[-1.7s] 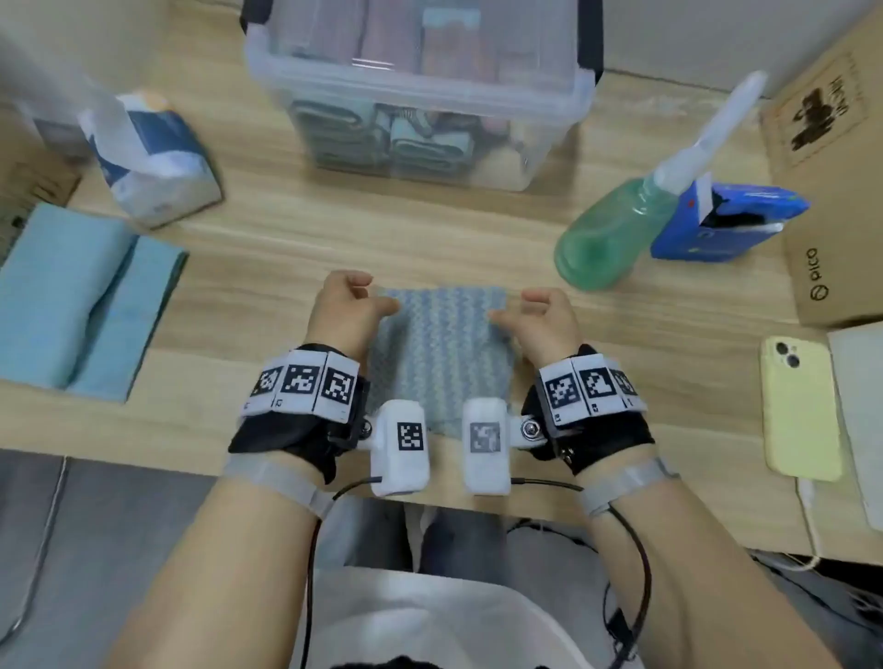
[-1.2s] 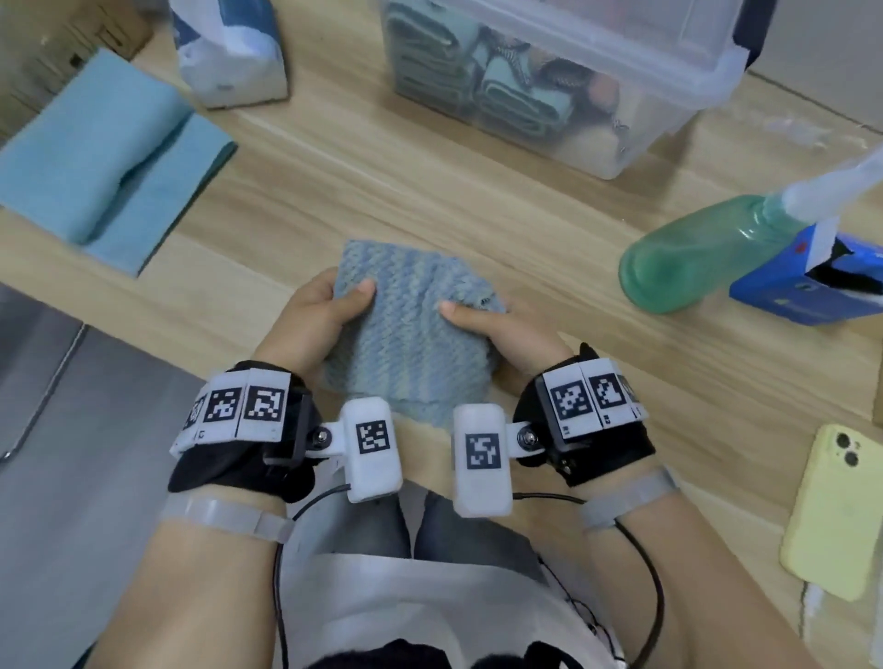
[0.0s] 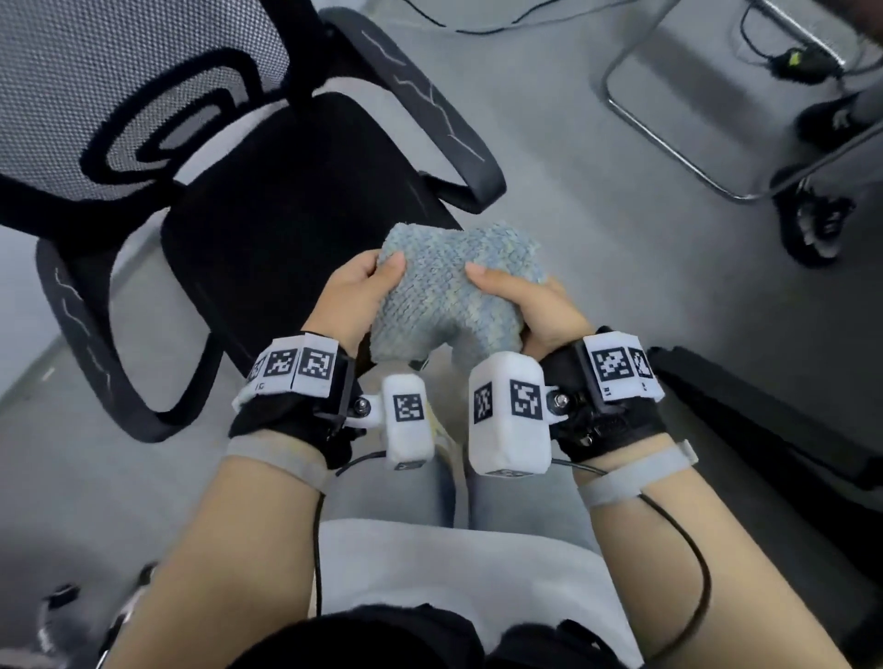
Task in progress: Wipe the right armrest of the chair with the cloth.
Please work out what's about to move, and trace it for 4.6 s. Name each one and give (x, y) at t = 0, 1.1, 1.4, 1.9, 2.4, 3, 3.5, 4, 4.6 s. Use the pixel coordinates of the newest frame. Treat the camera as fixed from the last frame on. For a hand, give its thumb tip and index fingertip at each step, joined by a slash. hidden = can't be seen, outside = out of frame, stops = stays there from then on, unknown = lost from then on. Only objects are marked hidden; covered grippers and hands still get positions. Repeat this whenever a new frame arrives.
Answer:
light blue textured cloth: (453, 290) (474, 168) (458, 133) (455, 133) (451, 140) (452, 86) (446, 101) (454, 90) (461, 103)
black mesh office chair: (297, 214) (297, 214) (317, 219) (314, 218) (316, 213) (312, 218) (312, 219) stops
left hand: (404, 254)/(419, 260) (450, 200)/(464, 186) (469, 204)/(468, 193) (470, 243)/(468, 234) (463, 218)/(459, 205) (465, 230)/(459, 218) (463, 230)/(460, 220) (458, 274)/(455, 263) (460, 250)/(460, 232)
right hand: (456, 271)/(460, 266) (477, 195)/(468, 180) (451, 166)/(450, 139) (450, 164)/(443, 149) (426, 155)/(430, 155) (437, 101)/(443, 112) (437, 116)/(449, 125) (435, 93)/(432, 93) (442, 121)/(451, 124)

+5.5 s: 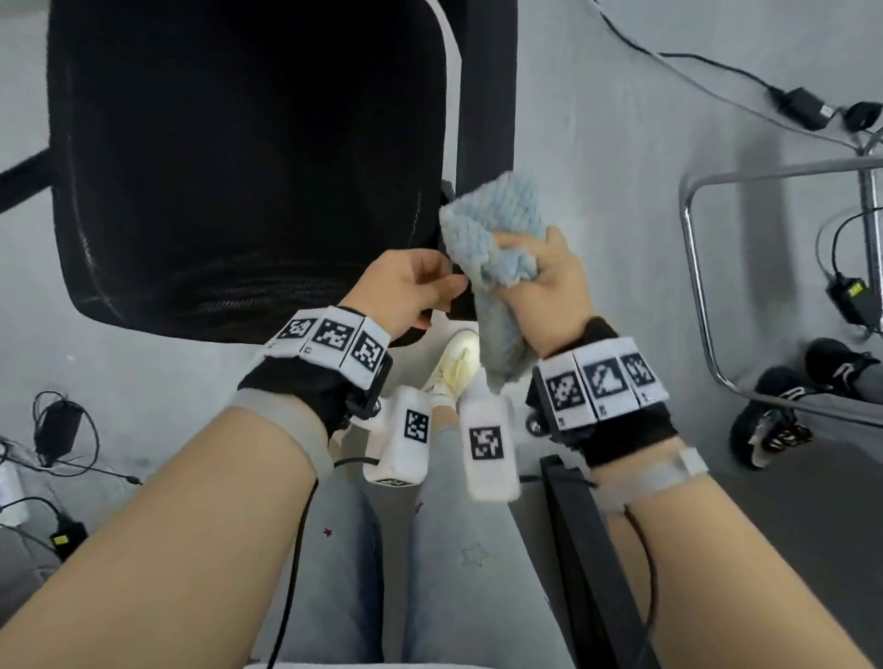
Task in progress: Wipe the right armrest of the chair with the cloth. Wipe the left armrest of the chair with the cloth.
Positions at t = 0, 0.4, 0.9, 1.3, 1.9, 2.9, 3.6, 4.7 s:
light blue textured cloth: (493, 248) (513, 209) (350, 236) outside outside outside outside outside
black mesh office chair: (255, 145) (245, 149) (217, 144) (217, 144) (228, 131) (190, 134) (178, 122) (146, 123)
left hand: (463, 278)/(460, 296) (454, 316)/(483, 236) (269, 234)/(281, 174) outside outside outside outside outside
right hand: (488, 266)/(482, 244) (484, 243)/(490, 208) (313, 244)/(325, 207) outside outside outside outside outside

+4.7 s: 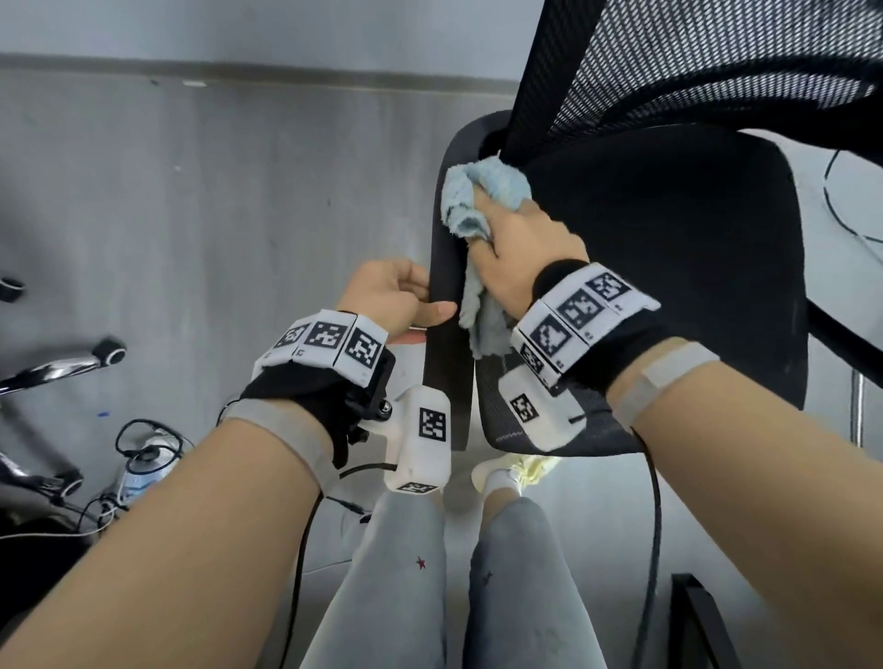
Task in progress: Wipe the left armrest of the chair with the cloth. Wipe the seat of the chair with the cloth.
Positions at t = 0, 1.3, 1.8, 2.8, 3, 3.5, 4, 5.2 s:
light blue textured cloth: (480, 204) (464, 239) (457, 281) (431, 352) (458, 262) (453, 387) (619, 371) (510, 270)
black mesh office chair: (648, 276) (644, 279) (641, 288) (639, 300) (644, 301) (647, 307) (658, 288) (627, 262)
left hand: (453, 309)/(445, 291) (435, 363)/(448, 332) (421, 339)/(453, 352) (357, 327)/(441, 329) (358, 326)/(439, 337) (322, 408)/(349, 349) (495, 404)/(457, 381) (530, 339)/(453, 322)
right hand: (472, 232)/(466, 180) (467, 265)/(444, 221) (460, 307)/(431, 269) (439, 385)/(401, 355) (454, 296)/(431, 256) (461, 418)/(429, 398) (605, 388)/(601, 356) (514, 278)/(502, 254)

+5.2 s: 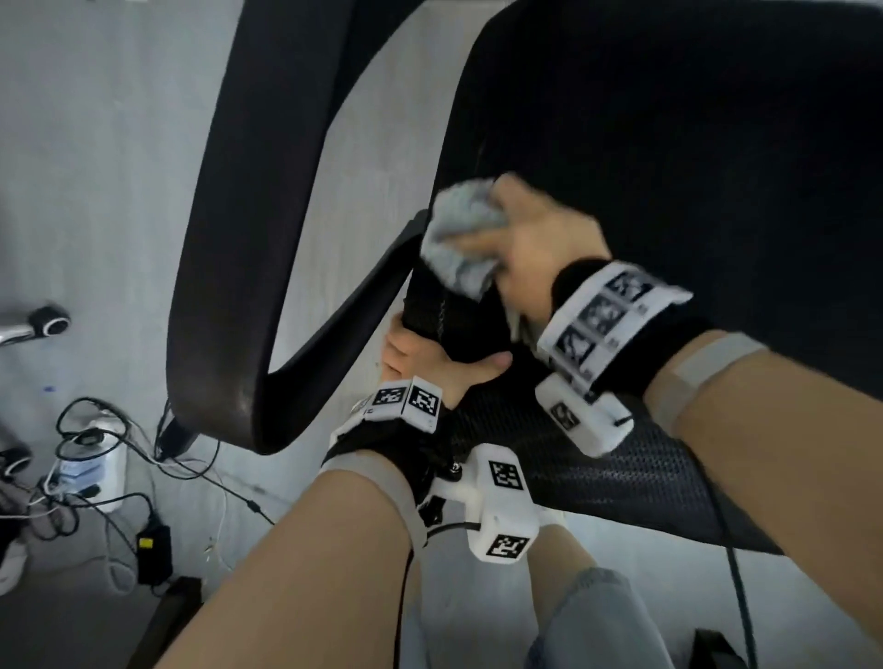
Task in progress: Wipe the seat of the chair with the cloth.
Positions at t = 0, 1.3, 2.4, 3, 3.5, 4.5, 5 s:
light blue textured cloth: (465, 237) (470, 239) (410, 436) (468, 347) (526, 388) (531, 490) (591, 480)
black mesh office chair: (662, 228) (642, 253) (634, 307) (619, 314) (651, 333) (700, 345) (733, 371)
left hand: (501, 345)/(395, 313) (417, 409)/(422, 404) (360, 411)/(410, 411) (350, 407)/(410, 409) (408, 427)/(421, 415) (417, 436)/(418, 415) (477, 432)/(394, 382)
right hand: (470, 250)/(454, 211) (453, 249)/(477, 212) (413, 465)/(379, 437) (446, 379)/(440, 339) (501, 405)/(516, 382) (533, 514)/(512, 468) (603, 497)/(589, 450)

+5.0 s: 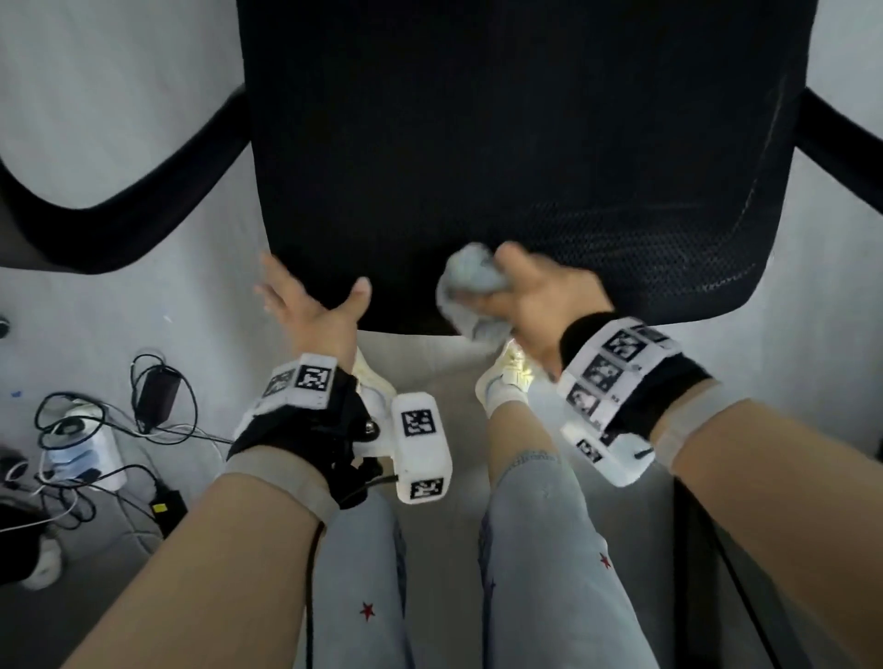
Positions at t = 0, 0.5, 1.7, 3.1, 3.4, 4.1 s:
light blue textured cloth: (472, 290) (577, 202) (562, 250) (652, 217) (757, 208) (650, 236)
black mesh office chair: (524, 103) (526, 106) (520, 99) (541, 65) (533, 67) (536, 87)
left hand: (362, 277)/(275, 253) (446, 279)/(398, 182) (450, 283)/(402, 190) (538, 283)/(502, 169) (541, 286)/(504, 172) (523, 287)/(501, 167)
right hand: (480, 298)/(468, 266) (571, 230)/(561, 187) (550, 275)/(537, 238) (652, 223)/(667, 196) (749, 222)/(758, 192) (663, 260)/(643, 218)

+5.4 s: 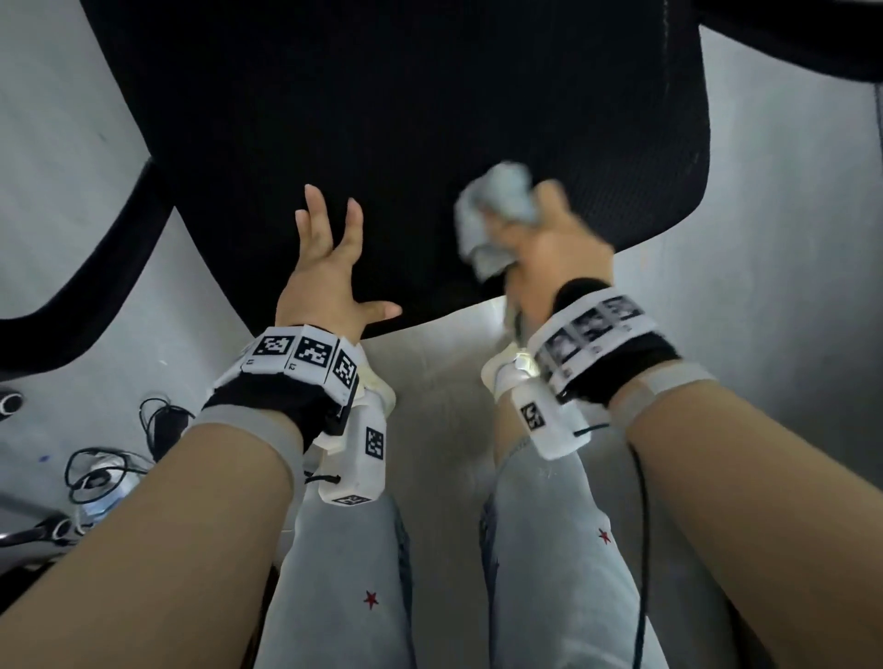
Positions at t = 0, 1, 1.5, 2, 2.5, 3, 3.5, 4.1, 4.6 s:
light blue textured cloth: (494, 218) (718, 141) (705, 120) outside outside (637, 62) (643, 6) (637, 168) (475, 120)
black mesh office chair: (407, 90) (443, 17) outside outside (373, 13) (381, 21) (386, 33) (378, 28) (386, 49)
left hand: (394, 305)/(352, 197) (525, 211)/(472, 80) (557, 190)/(485, 70) (556, 195)/(485, 77) (533, 210)/(486, 89) (516, 233)/(475, 99) (515, 236)/(476, 104) (491, 235)/(454, 106) (384, 274)/(297, 172)
right hand: (496, 235)/(495, 203) (706, 169)/(718, 117) (704, 145)/(713, 97) (649, 9)/outside (643, 1)/outside (635, 92)/(641, 27) (641, 44)/outside (635, 203)/(642, 134) (497, 150)/(483, 88)

